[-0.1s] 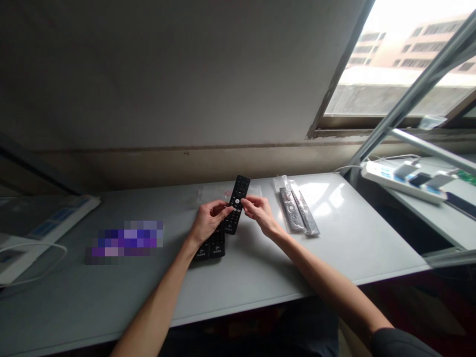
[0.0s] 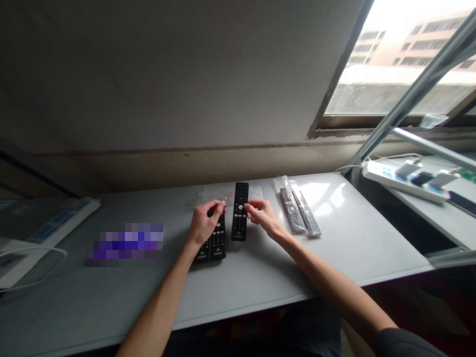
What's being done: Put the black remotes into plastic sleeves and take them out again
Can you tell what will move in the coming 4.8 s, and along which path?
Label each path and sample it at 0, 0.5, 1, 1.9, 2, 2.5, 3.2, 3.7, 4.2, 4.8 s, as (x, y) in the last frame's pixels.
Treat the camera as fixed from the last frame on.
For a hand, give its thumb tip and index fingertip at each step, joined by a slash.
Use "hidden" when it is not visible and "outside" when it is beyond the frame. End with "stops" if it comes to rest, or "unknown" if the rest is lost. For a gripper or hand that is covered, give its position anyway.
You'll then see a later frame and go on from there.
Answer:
black remote control: (240, 211) (235, 229) (232, 234) stops
black remote control: (292, 210) (292, 210) (292, 210) (292, 210) (292, 210) (286, 202) (225, 202) (234, 196) (221, 187) (198, 194)
clear plastic sleeve: (290, 206) (290, 206) (290, 206) (290, 206) (290, 206) (284, 197) (214, 200) (225, 198) (234, 167) (238, 191)
left hand: (226, 205)/(228, 211) (212, 202)/(215, 207) (209, 203)/(212, 200) (202, 200)/(206, 195) (201, 200)/(203, 194) (204, 201)/(210, 195) (215, 196)/(214, 193) (213, 197)/(212, 194) (204, 193)/(207, 196) (208, 200)/(206, 194)
right hand: (242, 205)/(248, 216) (236, 223)/(250, 234) (255, 205)/(250, 197) (251, 204)/(251, 189) (258, 200)/(258, 185) (286, 216)/(284, 202) (245, 197)/(240, 202) (259, 189)/(264, 201) (253, 126)/(257, 138) (263, 182)/(267, 184)

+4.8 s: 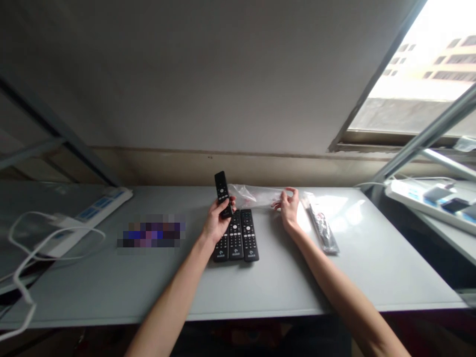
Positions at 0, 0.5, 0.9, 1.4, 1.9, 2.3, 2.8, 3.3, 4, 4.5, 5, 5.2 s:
black remote control: (223, 194) (216, 195) (219, 194) (222, 196) (222, 195) (221, 198) (258, 211) (274, 226) (266, 233) stops
clear plastic sleeve: (257, 195) (255, 199) (254, 200) (250, 201) stops
left hand: (231, 201)/(229, 195) (224, 198)/(221, 191) (227, 198)/(224, 188) (229, 201)/(226, 191) (231, 200)/(228, 187) (230, 201)/(227, 192) (261, 221)/(258, 225) (240, 208)/(230, 224) (239, 211)/(229, 227) stops
right hand: (282, 189)/(285, 192) (279, 188)/(279, 191) (274, 187)/(271, 190) (257, 207)/(253, 202) (255, 201)/(255, 205) (250, 205)/(252, 210) (263, 201)/(264, 212) (269, 212)/(280, 224) (265, 220)/(278, 233) stops

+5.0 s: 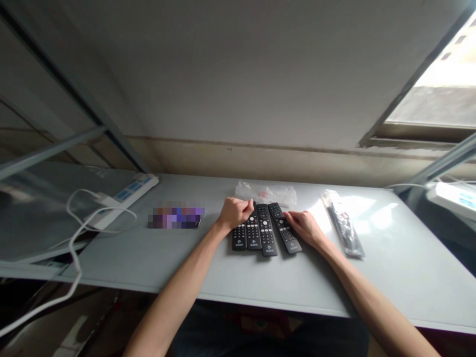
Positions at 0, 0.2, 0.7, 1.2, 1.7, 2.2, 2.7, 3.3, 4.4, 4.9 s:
black remote control: (346, 230) (346, 230) (346, 230) (346, 230) (346, 230) (346, 230) (346, 230) (346, 230) (344, 224) (359, 211)
clear plastic sleeve: (343, 224) (343, 224) (343, 224) (343, 224) (343, 224) (343, 224) (343, 224) (343, 224) (340, 218) (355, 203)
left hand: (252, 201)/(244, 217) (253, 202)/(245, 217) (254, 202)/(246, 216) (252, 202)/(245, 214) (251, 201)/(245, 214) (252, 202)/(245, 215) (258, 210)/(247, 217) (263, 220)/(248, 218) (265, 216)/(257, 222) (265, 206)/(258, 217)
right hand: (284, 213)/(294, 227) (284, 213)/(295, 227) (284, 213)/(295, 226) (283, 212)/(294, 226) (283, 212)/(293, 226) (283, 213)/(295, 226) (278, 216)/(296, 228) (275, 223)/(294, 233) (344, 227)/(358, 214) (348, 221)/(389, 206)

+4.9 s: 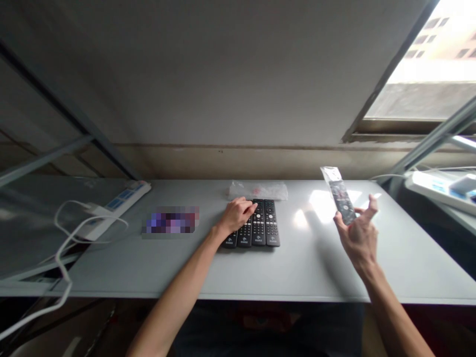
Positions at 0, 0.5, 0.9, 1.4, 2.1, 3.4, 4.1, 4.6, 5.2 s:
black remote control: (344, 202) (264, 203) (261, 195) (263, 194) (251, 198) (227, 182) (226, 184) stops
clear plastic sleeve: (340, 195) (255, 199) (255, 192) (257, 192) (285, 168) (260, 189) (256, 192) stops
left hand: (257, 204)/(251, 216) (249, 195)/(248, 193) (246, 192)/(243, 188) (246, 192)/(245, 189) (247, 205)/(247, 209) (232, 184)/(233, 187) stops
right hand: (335, 213)/(369, 196) (272, 212)/(269, 189) (289, 194)/(289, 212) (289, 186)/(290, 195) (307, 131)/(308, 139) (279, 184)/(283, 182) (274, 192)/(269, 191) (273, 193)/(269, 198) (273, 196)/(269, 202)

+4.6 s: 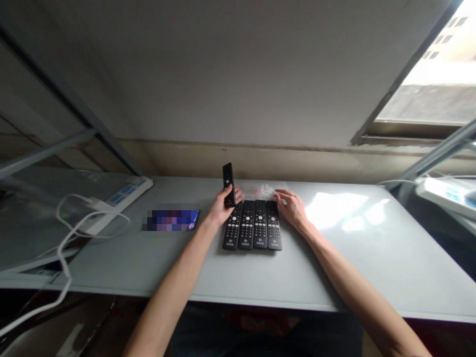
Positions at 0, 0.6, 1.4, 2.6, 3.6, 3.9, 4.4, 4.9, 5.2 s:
black remote control: (229, 185) (228, 185) (263, 201) (285, 222) stops
left hand: (233, 185)/(233, 188) (234, 185)/(234, 188) (269, 216)/(264, 211) (231, 191)/(229, 206) (232, 191)/(235, 189) (229, 195)/(238, 189) (229, 195)/(237, 190) (226, 193)/(235, 185) (226, 196)/(232, 200)
right hand: (276, 195)/(272, 199) (276, 198)/(272, 203) (266, 201)/(263, 201) (292, 204)/(303, 221) (308, 210)/(300, 210) (307, 209)/(301, 212) (311, 205)/(306, 208) (309, 207)/(303, 209) (310, 208)/(302, 207)

